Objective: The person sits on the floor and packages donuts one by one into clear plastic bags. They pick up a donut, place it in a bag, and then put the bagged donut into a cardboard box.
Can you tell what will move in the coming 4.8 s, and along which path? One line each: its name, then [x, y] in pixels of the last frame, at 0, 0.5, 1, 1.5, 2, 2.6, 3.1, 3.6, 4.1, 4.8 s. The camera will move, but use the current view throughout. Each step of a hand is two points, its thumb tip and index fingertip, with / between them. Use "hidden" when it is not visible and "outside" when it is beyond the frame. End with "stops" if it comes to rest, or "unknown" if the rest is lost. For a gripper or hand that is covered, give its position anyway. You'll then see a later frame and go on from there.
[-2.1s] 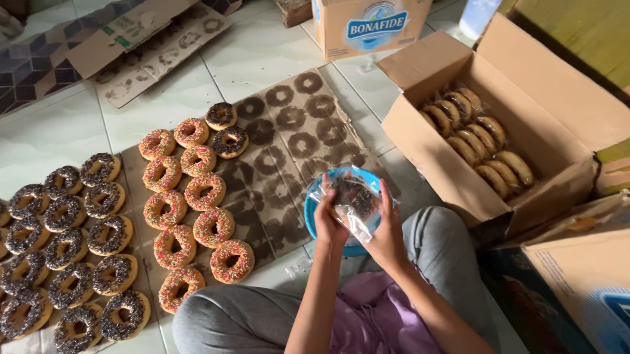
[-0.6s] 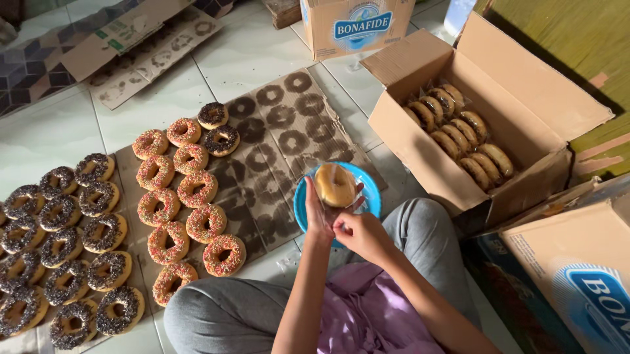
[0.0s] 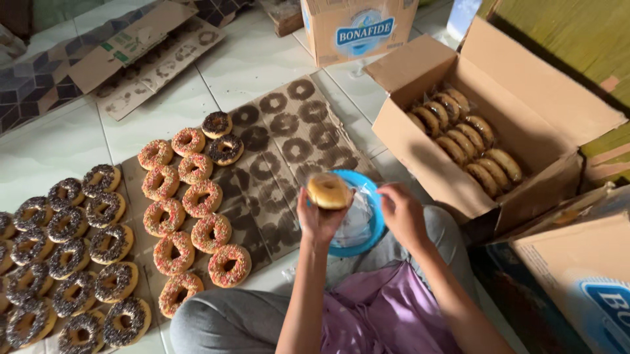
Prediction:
chocolate sprinkle donut: [328, 191] [379, 211] [364, 205] [358, 192] [378, 192] [382, 116] [528, 164] [520, 159] stops
clear plastic bag: [329, 192] [377, 205] [364, 199] [357, 188] [378, 189] [382, 116] [528, 164] [520, 159] stops
left hand: [301, 187]/[326, 175] [352, 197]/[353, 196] [335, 180]/[336, 183] [333, 178]/[324, 163] [347, 175]/[357, 162] [424, 114]/[410, 99] [548, 153]/[554, 135] [513, 126]/[523, 119] [348, 231]/[341, 217] [368, 241]/[359, 230]
right hand: [376, 196]/[376, 185] [394, 182]/[400, 179] [393, 193]/[388, 189] [387, 185]/[381, 177] [411, 161]/[410, 156] [409, 171]/[403, 163] [395, 178]/[393, 178] [391, 175]/[390, 176] [389, 185]/[388, 187] [365, 202]/[368, 198]

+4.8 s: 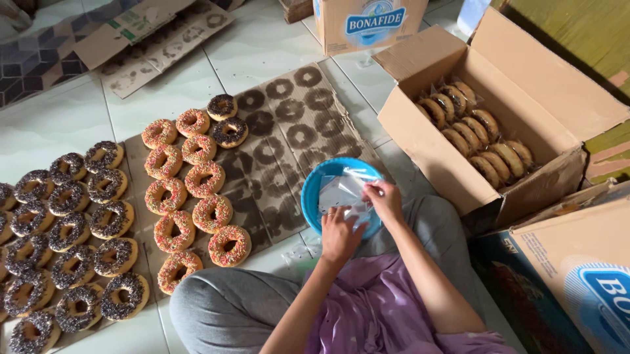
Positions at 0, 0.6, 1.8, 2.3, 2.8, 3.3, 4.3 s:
chocolate sprinkle donut: [229, 132] [229, 132] [229, 132] [229, 132] [229, 132] [229, 132] [325, 155]
clear plastic bag: [356, 187] [352, 201] [315, 197] [328, 198] [350, 209] [245, 178] [264, 167]
left hand: [363, 222]/[356, 211] [349, 194]/[345, 199] [321, 229]/[305, 216] [331, 215]/[318, 195] [337, 183]/[336, 169] [215, 173]/[221, 172] [235, 166]/[249, 165]
right hand: [362, 186]/[365, 183] [361, 209]/[360, 211] [341, 213]/[319, 196] [338, 208]/[324, 189] [323, 227]/[333, 184] [296, 168]/[299, 157] [320, 162]/[345, 127]

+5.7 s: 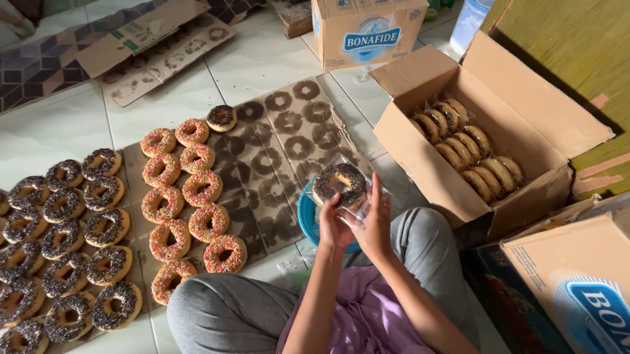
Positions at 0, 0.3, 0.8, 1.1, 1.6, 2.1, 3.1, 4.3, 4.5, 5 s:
chocolate sprinkle donut: [340, 185] [326, 179] [334, 195] [341, 196] [311, 187] [351, 206] [357, 196] [465, 121] [516, 142] [550, 158]
clear plastic bag: [345, 191] [336, 190] [336, 200] [342, 203] [312, 189] [349, 207] [355, 195] [459, 125] [511, 147] [546, 158]
left hand: [336, 195]/[349, 183] [329, 190]/[335, 177] [296, 191]/[332, 178] [303, 186]/[345, 180] [271, 184]/[316, 169] [321, 193]/[322, 193] [337, 180]/[334, 181] [479, 120]/[474, 102] [532, 140]/[543, 127] [548, 156]/[568, 144]
right hand: [345, 212]/[377, 174] [380, 195]/[365, 196] [343, 227]/[342, 215] [338, 232]/[342, 231] [373, 214]/[367, 205] [367, 190]/[369, 189] [390, 188]/[383, 178] [385, 186]/[389, 182] [388, 190]/[388, 188] [388, 197]/[384, 196]

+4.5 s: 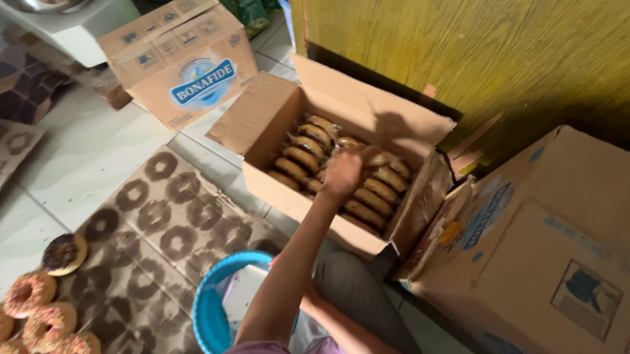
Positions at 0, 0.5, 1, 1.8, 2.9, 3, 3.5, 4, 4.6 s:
chocolate sprinkle donut: [372, 157] [408, 147] [407, 152] [396, 156] stops
clear plastic bag: [372, 157] [406, 145] [406, 149] [395, 156] stops
clear plastic bag: hidden hidden hidden hidden hidden hidden [242, 318] [232, 339] [231, 346]
left hand: [378, 167]/[380, 150] [403, 160]/[412, 143] [396, 152]/[410, 135] [237, 265]/[259, 266] [253, 323]/[252, 316] [252, 318]/[251, 314] [244, 327]/[213, 319] [203, 339]/[200, 332] [209, 349]/[211, 346]
right hand: [275, 270]/[274, 267] [278, 277]/[275, 276] [277, 281]/[274, 279] [257, 311]/[257, 307] [260, 321]/[256, 319] [260, 325]/[260, 319] [259, 313]/[259, 308] [256, 318]/[256, 291] [250, 345]/[249, 336]

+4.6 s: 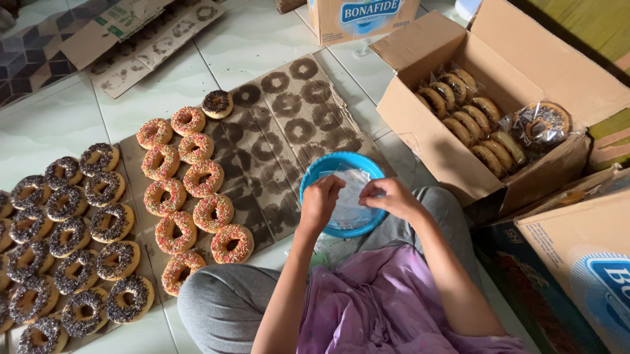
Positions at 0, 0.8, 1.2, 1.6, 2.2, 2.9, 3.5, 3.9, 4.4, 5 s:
chocolate sprinkle donut: [217, 103] [217, 103] [217, 103] [217, 103] [217, 103] [217, 103] [217, 103] [217, 103] [217, 103] [224, 121]
clear plastic bag: [350, 195] [372, 213] [366, 219] [374, 211] [345, 210] [342, 208] [353, 199] [292, 177] [260, 169] [263, 168]
left hand: [340, 185]/[340, 185] [347, 181]/[352, 194] [342, 180]/[353, 192] [348, 178]/[354, 196] [353, 193]/[365, 189] [389, 180]/[331, 190] [336, 180]/[339, 168] [261, 173]/[268, 169] [234, 165]/[252, 158] [238, 164]/[255, 155]
right hand: [362, 204]/[361, 200] [357, 190]/[356, 197] [360, 190]/[345, 215] [380, 169]/[372, 191] [382, 185]/[348, 198] [391, 180]/[326, 189] [337, 216]/[347, 175] [317, 201]/[313, 197] [231, 125]/[239, 86] [228, 130]/[227, 89]

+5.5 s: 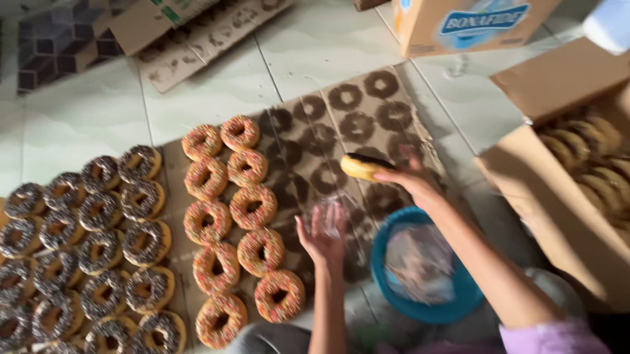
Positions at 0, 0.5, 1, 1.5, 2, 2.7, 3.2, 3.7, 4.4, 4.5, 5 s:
chocolate sprinkle donut: [368, 167] [440, 261] [458, 274] [439, 279] [418, 261] [400, 267] [410, 271] [393, 264] [456, 298] stops
clear plastic bag: [330, 216] [371, 253] [385, 263] [438, 286] [435, 280] [413, 302] [419, 300] [400, 274] [458, 294] stops
left hand: [296, 218]/[319, 206] [352, 261]/[357, 227] [369, 267]/[372, 230] [416, 264]/[421, 253] [419, 278]/[415, 256] [365, 266]/[404, 245] [381, 265]/[411, 249] [363, 263]/[396, 248] [424, 269]/[432, 268] stops
right hand: [380, 178]/[398, 147] [451, 294]/[502, 246] [464, 307]/[531, 276] [454, 336]/[520, 306] [477, 288]/[467, 288] outside/[438, 352] outside [460, 321]/[453, 307] [494, 288]/[489, 293] [494, 280]/[483, 281] [494, 280]/[485, 271]

